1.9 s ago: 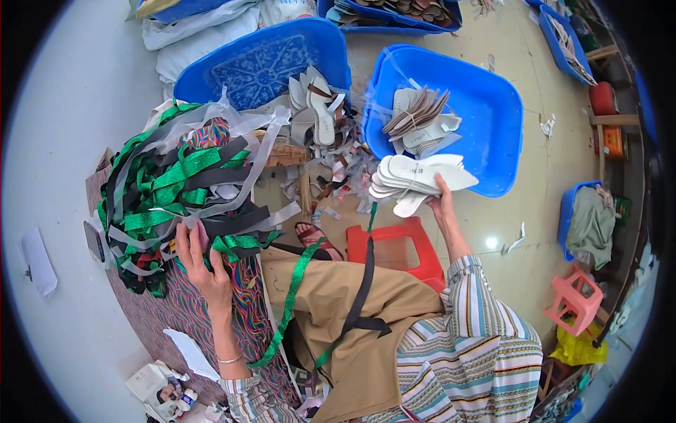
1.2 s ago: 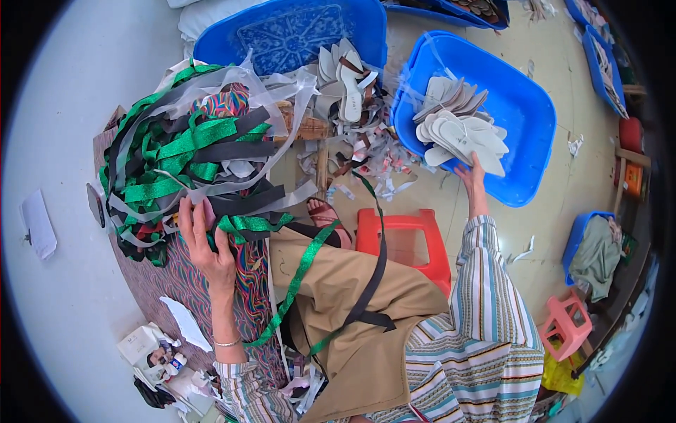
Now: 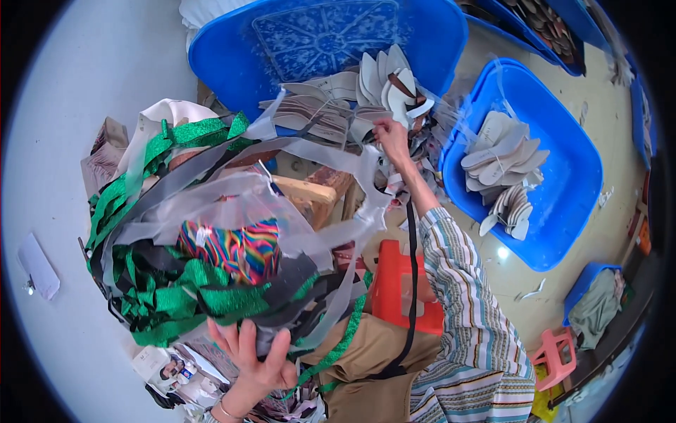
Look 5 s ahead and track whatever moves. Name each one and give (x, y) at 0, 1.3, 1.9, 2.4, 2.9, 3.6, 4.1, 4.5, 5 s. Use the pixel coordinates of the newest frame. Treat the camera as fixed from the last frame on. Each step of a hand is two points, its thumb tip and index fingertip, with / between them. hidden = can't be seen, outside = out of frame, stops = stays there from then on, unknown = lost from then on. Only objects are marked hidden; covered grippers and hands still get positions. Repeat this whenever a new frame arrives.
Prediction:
large tied bundle of off-white insoles: (317, 114) (316, 104) (309, 106) (307, 107) (309, 102) (295, 98) (338, 53) (490, 31) (624, 243)
left hand: (284, 362)/(280, 332) (290, 379)/(289, 367) (289, 390)/(285, 373) (290, 399)/(287, 382) (289, 402)/(290, 386) (280, 395)/(294, 389) (303, 359)/(302, 330) (302, 349)/(305, 322) (284, 348)/(266, 357)
right hand: (378, 127)/(374, 123) (330, 128)/(331, 93) (331, 119)/(326, 96) (328, 120)/(323, 100) (314, 124)/(331, 94) (313, 118)/(326, 89) (343, 83)/(363, 55) (488, 84)/(485, 66) (602, 214)/(564, 172)

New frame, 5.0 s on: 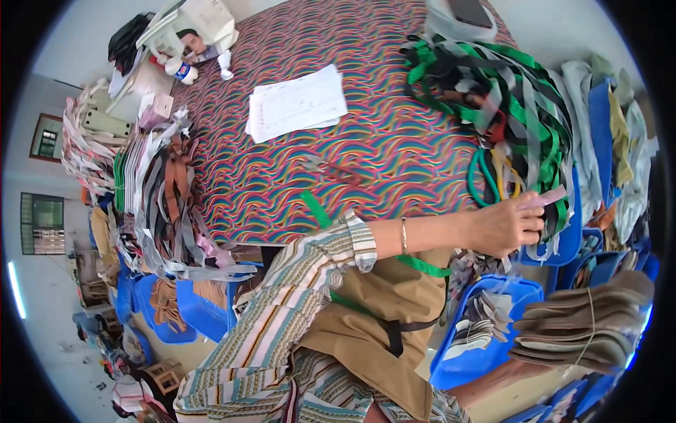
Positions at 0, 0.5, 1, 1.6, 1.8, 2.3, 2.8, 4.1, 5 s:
large tied bundle of off-white insoles: (586, 324) (472, 147) (443, 126) (442, 128) (442, 127) (441, 126) (438, 121) (434, 124) (456, 132)
left hand: (517, 243)/(537, 239) (426, 171)/(421, 133) (441, 156)/(401, 116) (440, 159)/(406, 101) (444, 165)/(419, 108) (447, 165)/(422, 107) (447, 168)/(423, 107) (442, 162)/(402, 100) unknown
right hand: (571, 331)/(574, 310) (509, 197)/(500, 176) (481, 149)/(501, 131) (475, 70)/(489, 56) (469, 76)/(488, 54) (459, 70)/(477, 48) (447, 76)/(473, 39) (456, 93)/(479, 62) (473, 136)/(499, 117)

